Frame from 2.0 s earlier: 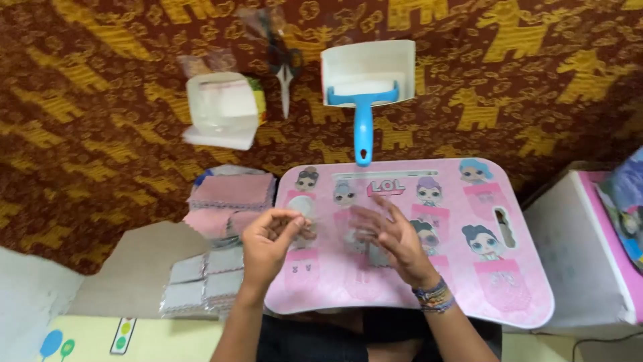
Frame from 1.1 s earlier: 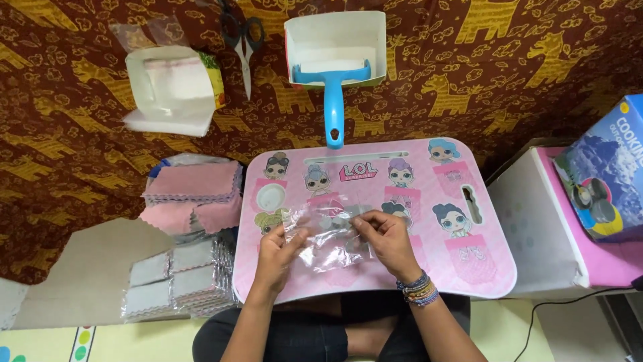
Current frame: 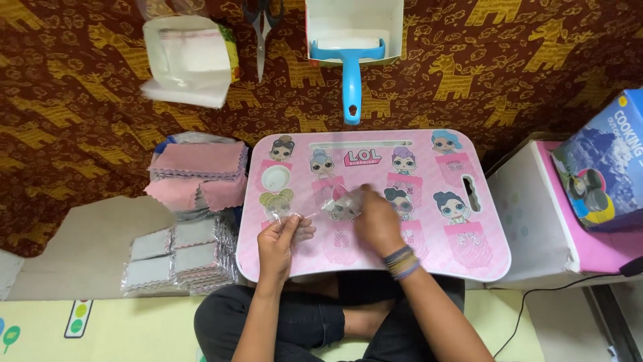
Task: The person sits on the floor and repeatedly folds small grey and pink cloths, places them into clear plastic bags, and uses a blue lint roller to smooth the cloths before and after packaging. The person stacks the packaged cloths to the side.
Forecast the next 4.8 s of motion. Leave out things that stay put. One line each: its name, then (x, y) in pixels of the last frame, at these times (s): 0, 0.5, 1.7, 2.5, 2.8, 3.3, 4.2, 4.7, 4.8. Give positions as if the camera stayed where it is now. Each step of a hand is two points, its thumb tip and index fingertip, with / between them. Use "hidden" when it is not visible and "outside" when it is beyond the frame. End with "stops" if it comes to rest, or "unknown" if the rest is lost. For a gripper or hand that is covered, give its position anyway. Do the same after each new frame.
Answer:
clear plastic bag: (316, 213) (327, 230) (330, 213) (317, 213) (316, 214) (315, 218) (321, 213) stops
folded grey cloth: (362, 206) (385, 199) (366, 181) (351, 201) (348, 206) (349, 207) (350, 215) stops
left hand: (295, 217)/(301, 218) (308, 226)/(312, 227) (322, 210)/(327, 210) (308, 209)/(315, 201) (312, 209)/(316, 194) (291, 209)/(316, 190) (284, 208)/(318, 190) stops
right hand: (363, 216)/(361, 191) (389, 189)/(391, 177) (374, 178)/(379, 174) (355, 195)/(358, 188) (350, 197)/(353, 192) (341, 204)/(352, 182) (341, 204)/(342, 189) (338, 203)/(351, 184) (336, 203)/(353, 185)

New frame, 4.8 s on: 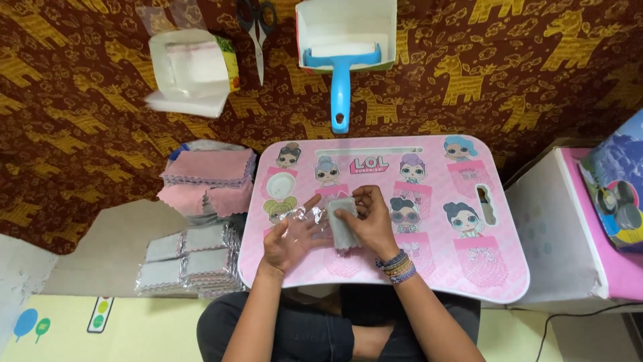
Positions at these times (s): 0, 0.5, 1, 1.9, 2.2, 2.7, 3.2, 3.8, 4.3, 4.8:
clear plastic bag: (315, 221) (310, 220) (313, 219) (314, 223) (315, 224) (322, 215) (328, 215) (330, 221) (333, 230) (335, 228)
left hand: (282, 220)/(319, 196) (280, 219)/(316, 194) (281, 220)/(316, 196) (279, 223)/(316, 198) (278, 224)/(319, 198) (286, 225)/(321, 202) (286, 225)/(323, 203) (267, 224)/(329, 205) (291, 233)/(338, 213) (308, 235)/(327, 216)
right hand: (337, 212)/(355, 193) (341, 206)/(353, 204) (341, 204)/(349, 200) (343, 213)/(350, 200) (342, 216)/(350, 213) (349, 208)/(355, 208) (337, 218)/(358, 197) (347, 218)/(358, 207) (346, 231)/(358, 219) (357, 223)/(362, 214)

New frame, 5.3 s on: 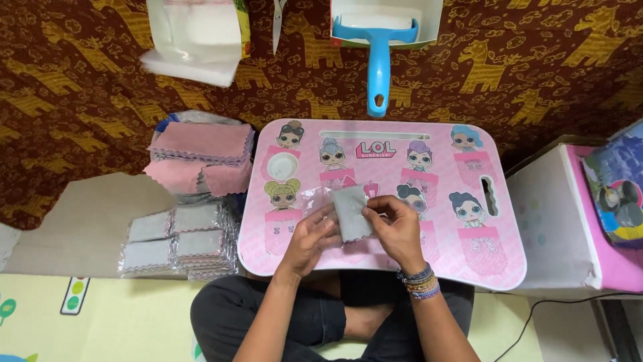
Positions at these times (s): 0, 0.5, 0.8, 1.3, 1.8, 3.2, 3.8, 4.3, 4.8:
clear plastic bag: (337, 214) (338, 213) (340, 206) (346, 202) (348, 211) (357, 210) (368, 211) (373, 209) (374, 210)
folded grey cloth: (351, 213) (342, 212) (341, 207) (343, 203) (341, 215) (351, 212) (366, 216) (373, 214) (374, 215)
left hand: (332, 222)/(337, 203) (330, 223)/(334, 213) (334, 217)/(340, 199) (336, 208)/(344, 192) (347, 214)/(355, 208) (340, 206)/(354, 198) (342, 207)/(347, 197) (354, 202)/(354, 188) (358, 194)/(360, 184)
right hand: (364, 210)/(367, 204) (353, 209)/(360, 206) (356, 207)/(363, 193) (359, 203)/(359, 189) (360, 214)/(361, 202) (384, 214)/(385, 207) (391, 205)/(392, 201) (397, 201)/(396, 195) (398, 198)/(395, 191)

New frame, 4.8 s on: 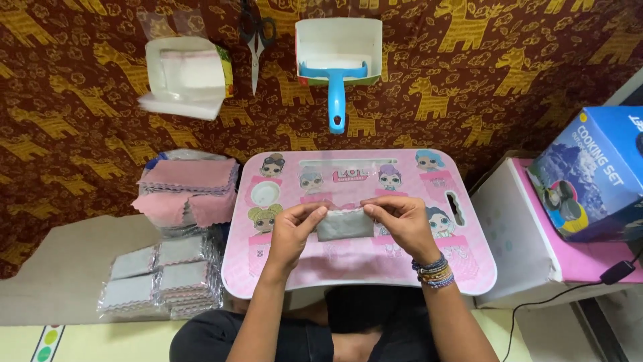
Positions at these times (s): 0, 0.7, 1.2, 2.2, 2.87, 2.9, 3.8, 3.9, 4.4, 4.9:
clear plastic bag: (345, 220) (341, 222) (340, 226) (339, 226) (337, 229) (337, 230) (335, 229) (336, 230) (343, 220) (352, 216)
left hand: (329, 206)/(331, 199) (324, 209)/(325, 197) (313, 214)/(319, 205) (321, 228)/(319, 212) (319, 234)/(317, 216) (320, 234)/(318, 215) (325, 233)/(321, 216) (326, 230)/(324, 218) (330, 236)/(335, 220) (336, 223)/(318, 199)
right hand: (364, 207)/(361, 200) (359, 207)/(353, 195) (368, 212)/(358, 203) (358, 228)/(353, 209) (356, 232)/(352, 219) (356, 233)/(352, 219) (354, 232)/(350, 219) (354, 232)/(350, 218) (359, 221)/(355, 222) (369, 214)/(371, 209)

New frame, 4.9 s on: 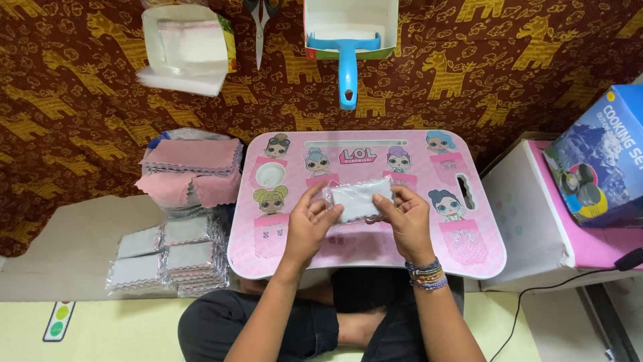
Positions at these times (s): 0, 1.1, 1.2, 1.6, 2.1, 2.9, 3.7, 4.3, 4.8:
clear plastic bag: (360, 200) (166, 225) (138, 244) (133, 262) (143, 262) (147, 259) stops
folded grey cloth: (360, 200) (166, 225) (138, 244) (133, 262) (143, 262) (147, 259) stops
left hand: (344, 207)/(324, 182) (141, 234)/(136, 223) (109, 252)/(111, 240) (111, 270)/(101, 257) (130, 263)/(117, 254) (146, 156)/(149, 147) (149, 149)/(154, 157) (146, 152)/(159, 153) (155, 157)/(158, 130)
right hand: (377, 197)/(379, 192) (381, 193)/(381, 189) (385, 192)/(384, 188) (381, 189)/(379, 185) (382, 189)/(381, 183) (394, 200)/(394, 195) (404, 201)/(403, 199) stops

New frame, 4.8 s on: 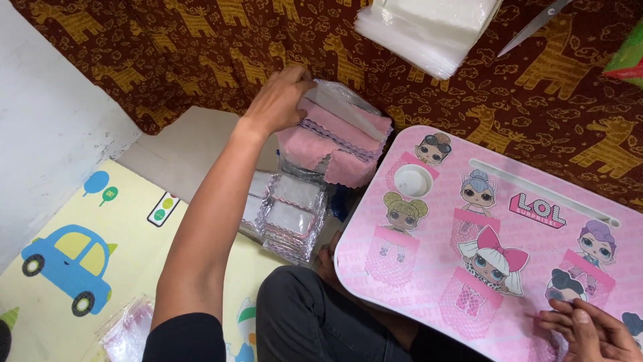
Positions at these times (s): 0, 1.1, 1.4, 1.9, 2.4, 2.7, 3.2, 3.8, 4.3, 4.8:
pink cloth with grey underside: (345, 109) (510, 298) (575, 262) (531, 276) (546, 295) stops
blue lint roller: hidden outside outside outside outside outside outside (500, 324) (499, 258) (531, 332)
left hand: (300, 111)/(316, 82) (488, 254)/(518, 259) (502, 234)/(516, 241) (449, 284)/(457, 282) (466, 321)/(468, 306) (462, 316)/(462, 302) (470, 332)/(463, 300) (476, 347)/(457, 305) (481, 352)/(462, 301) (475, 354)/(460, 297)
right hand: (579, 311)/(573, 304) (557, 327)/(562, 312) outside (580, 330)/(562, 301) outside outside outside (502, 360)/(486, 348) (501, 278)/(494, 274) outside/(519, 351)

